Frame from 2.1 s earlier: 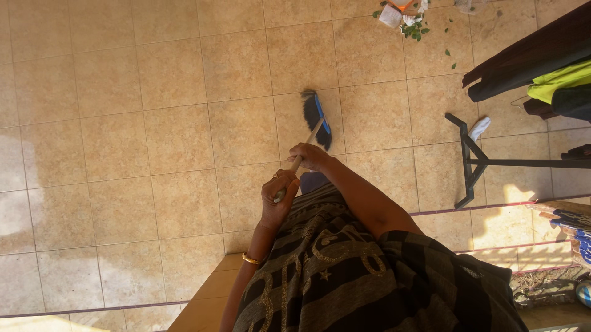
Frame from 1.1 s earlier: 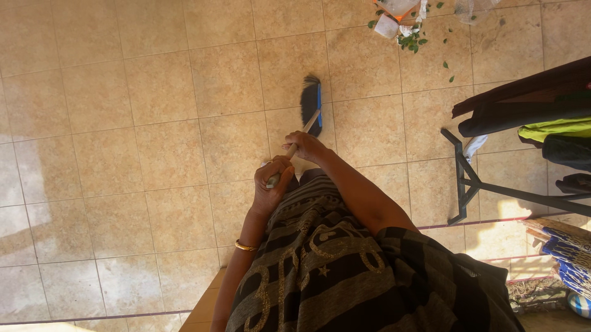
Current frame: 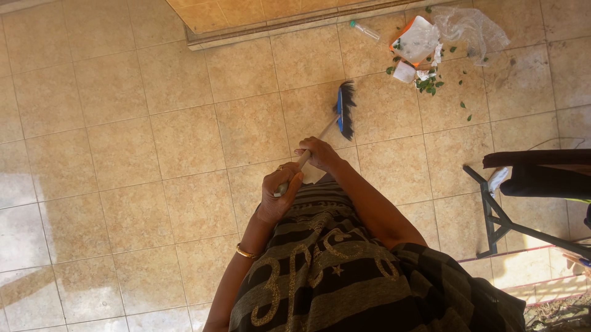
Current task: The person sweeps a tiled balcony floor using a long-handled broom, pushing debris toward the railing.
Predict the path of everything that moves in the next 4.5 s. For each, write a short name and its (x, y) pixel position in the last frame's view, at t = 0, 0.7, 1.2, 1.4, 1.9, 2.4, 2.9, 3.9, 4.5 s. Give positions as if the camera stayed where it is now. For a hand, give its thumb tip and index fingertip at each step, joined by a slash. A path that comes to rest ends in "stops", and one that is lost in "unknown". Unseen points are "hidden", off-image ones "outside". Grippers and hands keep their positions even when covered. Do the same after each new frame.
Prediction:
long-handled blue broom: (328, 129) (314, 66) outside outside outside (137, 37) (221, 38) (213, 137) (191, 184)
left hand: (301, 173)/(294, 185) (332, 96)/(321, 104) (362, 22)/(351, 31) (386, 18)/(374, 21) outside/(305, 3) (167, 32)/(157, 45) (171, 61)/(157, 66) (157, 179)/(143, 193) (147, 221)/(140, 229)
right hand: (294, 153)/(306, 154) (296, 105)/(309, 105) (309, 49)/(324, 51) (330, 43)/(340, 44) (292, 41)/(304, 43) (161, 81)/(180, 79) (216, 77)/(227, 79) (201, 148)/(211, 151) (186, 189)/(195, 192)

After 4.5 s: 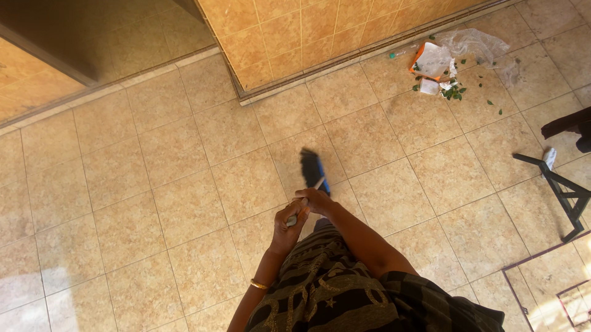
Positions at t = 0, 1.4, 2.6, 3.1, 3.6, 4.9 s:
long-handled blue broom: (317, 184) (364, 291) outside outside outside outside
left hand: (309, 209)/(302, 220) outside outside outside outside outside
right hand: (295, 202)/(304, 203) (311, 307)/(329, 303) outside outside outside outside

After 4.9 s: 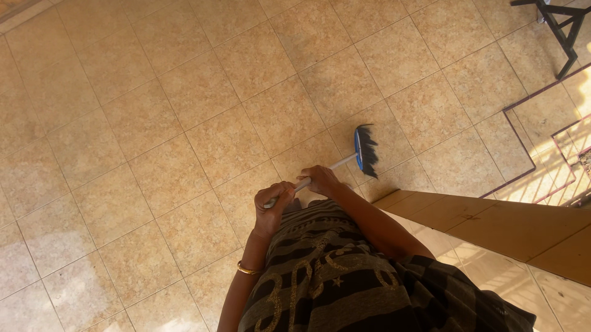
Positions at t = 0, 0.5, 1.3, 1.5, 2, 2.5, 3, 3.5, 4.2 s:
long-handled blue broom: (338, 164) (232, 156) (241, 72) (223, 75) (220, 25) (160, 38) outside outside outside
left hand: (292, 190)/(286, 203) (264, 187)/(248, 205) (198, 78)/(200, 94) (227, 86)/(216, 99) (129, 10)/(125, 29) (152, 35)/(136, 45) outside outside outside
right hand: (302, 183)/(306, 183) (230, 185)/(252, 181) (221, 118)/(234, 116) (223, 106)/(232, 113) (194, 60)/(208, 63) (171, 79)/(182, 78) (140, 19)/(159, 22) (192, 13)/(204, 14) outside

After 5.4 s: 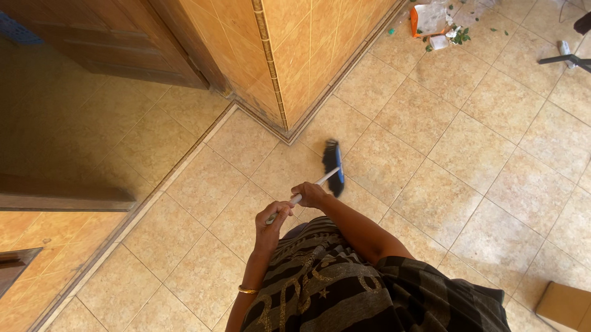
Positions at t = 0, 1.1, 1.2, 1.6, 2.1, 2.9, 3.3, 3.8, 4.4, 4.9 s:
long-handled blue broom: (326, 177) (297, 188) (269, 188) (229, 188) (177, 171) (208, 161) (105, 193) (166, 192) (177, 232) (249, 259)
left hand: (287, 208)/(290, 213) (290, 215)/(288, 222) (261, 226)/(263, 232) (219, 210)/(212, 220) (70, 198)/(72, 220) (101, 166)/(106, 178) (42, 228)/(43, 244) (83, 244)/(83, 255) (143, 266)/(138, 274) (162, 314)/(166, 323)
right hand: (294, 201)/(297, 199) (264, 216)/(282, 212) (241, 225)/(259, 219) (223, 215)/(234, 213) (156, 196)/(172, 196) (185, 185)/(191, 186) (101, 232)/(115, 230) (155, 219)/(163, 219) (169, 246)/(176, 243) (203, 255)/(218, 260)

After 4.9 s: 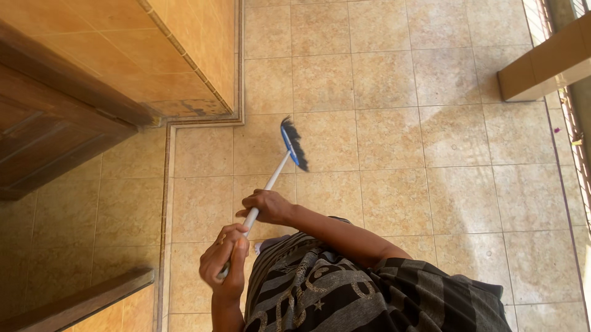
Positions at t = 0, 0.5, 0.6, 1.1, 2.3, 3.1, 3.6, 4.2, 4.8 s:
long-handled blue broom: (276, 174) (326, 181) (324, 181) (242, 305) (347, 329) outside outside outside outside
left hand: (241, 236)/(250, 243) (305, 228)/(305, 222) (300, 231)/(302, 227) outside outside outside outside outside outside
right hand: (240, 217)/(255, 213) (292, 212)/(301, 208) (290, 212)/(299, 209) outside/(240, 324) (312, 327)/(316, 321) outside outside outside outside

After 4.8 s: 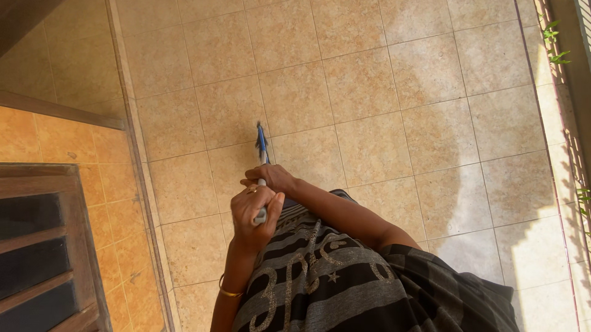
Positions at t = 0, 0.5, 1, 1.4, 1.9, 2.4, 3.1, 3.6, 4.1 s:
long-handled blue broom: (264, 156) (357, 184) (269, 241) (344, 223) outside (325, 303) outside outside outside
left hand: (281, 194)/(269, 212) (304, 230)/(306, 246) (325, 289)/(316, 309) (288, 278)/(288, 293) outside outside outside outside outside
right hand: (246, 185)/(262, 183) (309, 201)/(318, 201) (261, 261)/(279, 252) (300, 235)/(308, 234) outside/(239, 330) (286, 299)/(296, 296) outside outside outside

